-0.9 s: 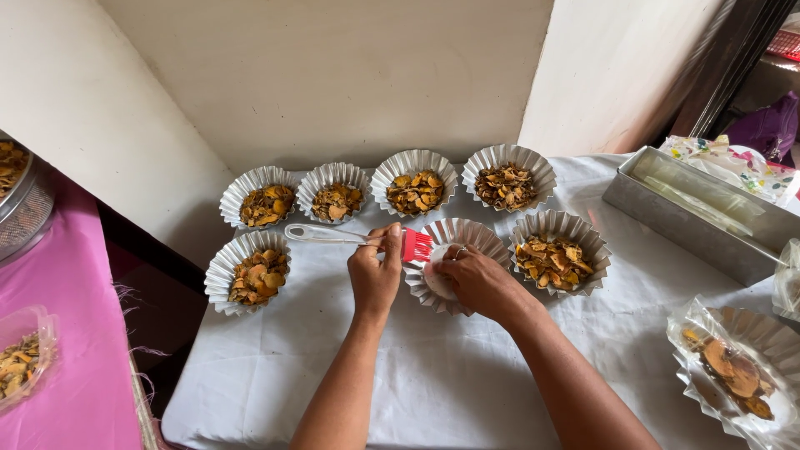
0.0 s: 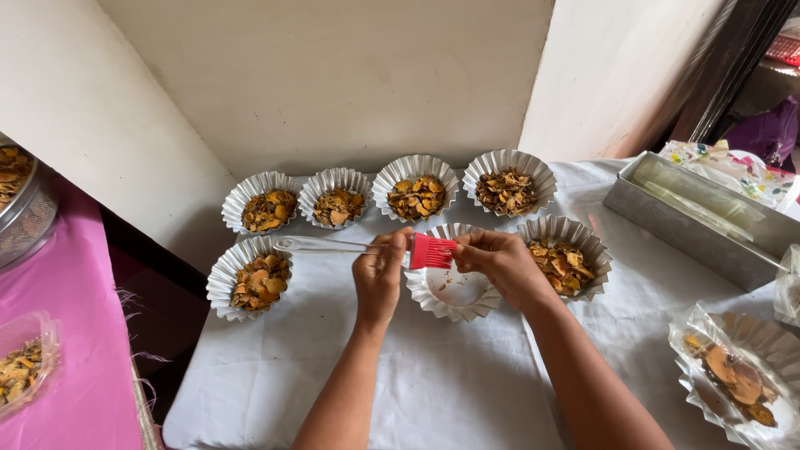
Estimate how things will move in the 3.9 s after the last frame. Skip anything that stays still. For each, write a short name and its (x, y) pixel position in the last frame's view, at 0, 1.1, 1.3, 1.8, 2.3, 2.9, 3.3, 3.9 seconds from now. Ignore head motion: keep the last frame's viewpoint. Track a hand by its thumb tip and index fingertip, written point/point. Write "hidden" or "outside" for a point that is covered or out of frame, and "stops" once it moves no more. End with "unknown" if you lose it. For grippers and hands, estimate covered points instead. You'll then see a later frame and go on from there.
red silicone brush with clear handle: (369, 249) (364, 242) (365, 244) (362, 243) (361, 245) (374, 245) (387, 245) (347, 241)
empty fluted metal tin: (455, 273) (455, 273) (455, 273) (455, 273) (455, 273) (455, 273) (455, 268) (435, 254)
left hand: (399, 235)/(413, 234) (398, 234)/(401, 232) (398, 236)/(401, 233) (399, 234)/(401, 231) (396, 236)/(400, 232) (410, 240)/(415, 238) (425, 249)/(427, 254) (379, 241)/(387, 246)
right hand: (456, 250)/(455, 247) (443, 283)/(447, 281) (447, 277)/(453, 280) (447, 280)/(446, 284) (450, 273)/(446, 273) (545, 247)/(545, 240) (515, 255)/(524, 256) (542, 248)/(556, 247)

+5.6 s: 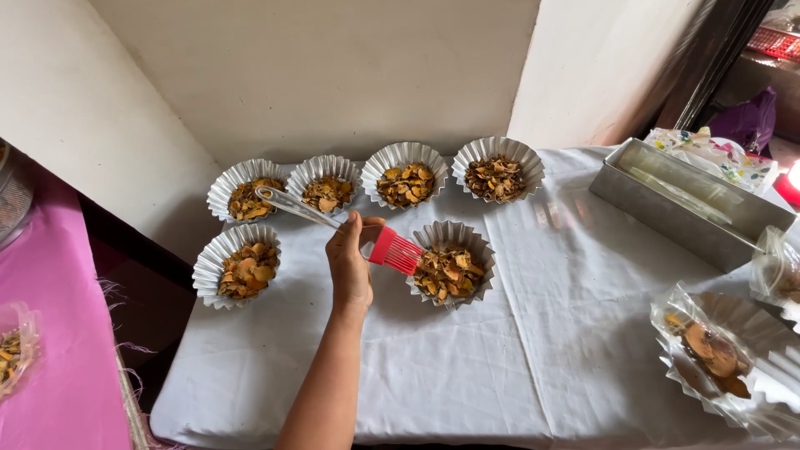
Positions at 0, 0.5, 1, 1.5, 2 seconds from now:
red silicone brush with clear handle: (341, 229) (340, 226) (328, 225) (311, 231) (320, 230)
empty fluted metal tin: hidden hidden (652, 270) (608, 248) (616, 240)
left hand: (353, 213)/(379, 220) (358, 210)/(382, 221) (348, 215)/(375, 212) (345, 222)/(359, 210) (354, 222)/(361, 205)

